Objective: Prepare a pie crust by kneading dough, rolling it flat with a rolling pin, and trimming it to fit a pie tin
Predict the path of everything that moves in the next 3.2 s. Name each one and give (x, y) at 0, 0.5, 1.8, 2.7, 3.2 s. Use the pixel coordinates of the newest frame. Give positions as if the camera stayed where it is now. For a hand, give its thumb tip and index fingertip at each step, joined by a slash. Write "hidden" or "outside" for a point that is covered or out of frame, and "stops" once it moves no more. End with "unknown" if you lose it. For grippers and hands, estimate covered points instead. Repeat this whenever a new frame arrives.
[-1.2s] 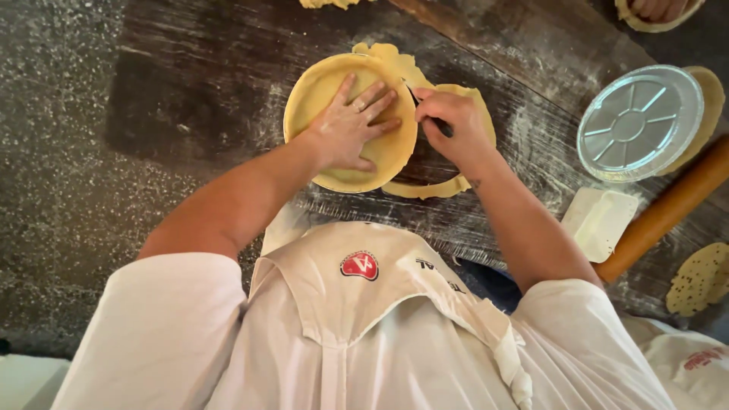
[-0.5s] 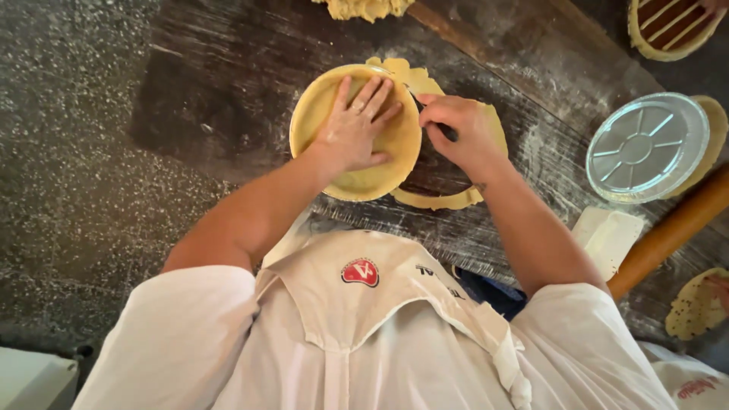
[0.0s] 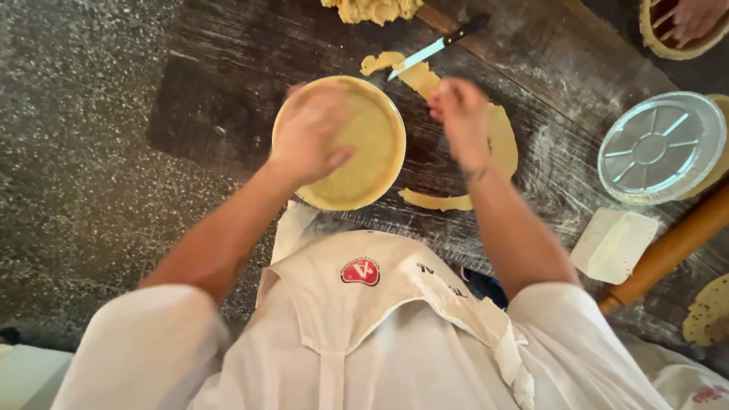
dough-lined pie tin: (338, 142) (328, 133) (321, 119) (318, 141) (312, 150)
left hand: (351, 154)/(353, 112) (275, 145)/(253, 101) (282, 133)/(262, 87) (259, 126)/(254, 89) (266, 123)/(271, 102)
right hand: (443, 83)/(439, 79) (394, 147)/(411, 106) (350, 144)/(387, 97) (337, 107)/(350, 76) (352, 164)/(358, 149)

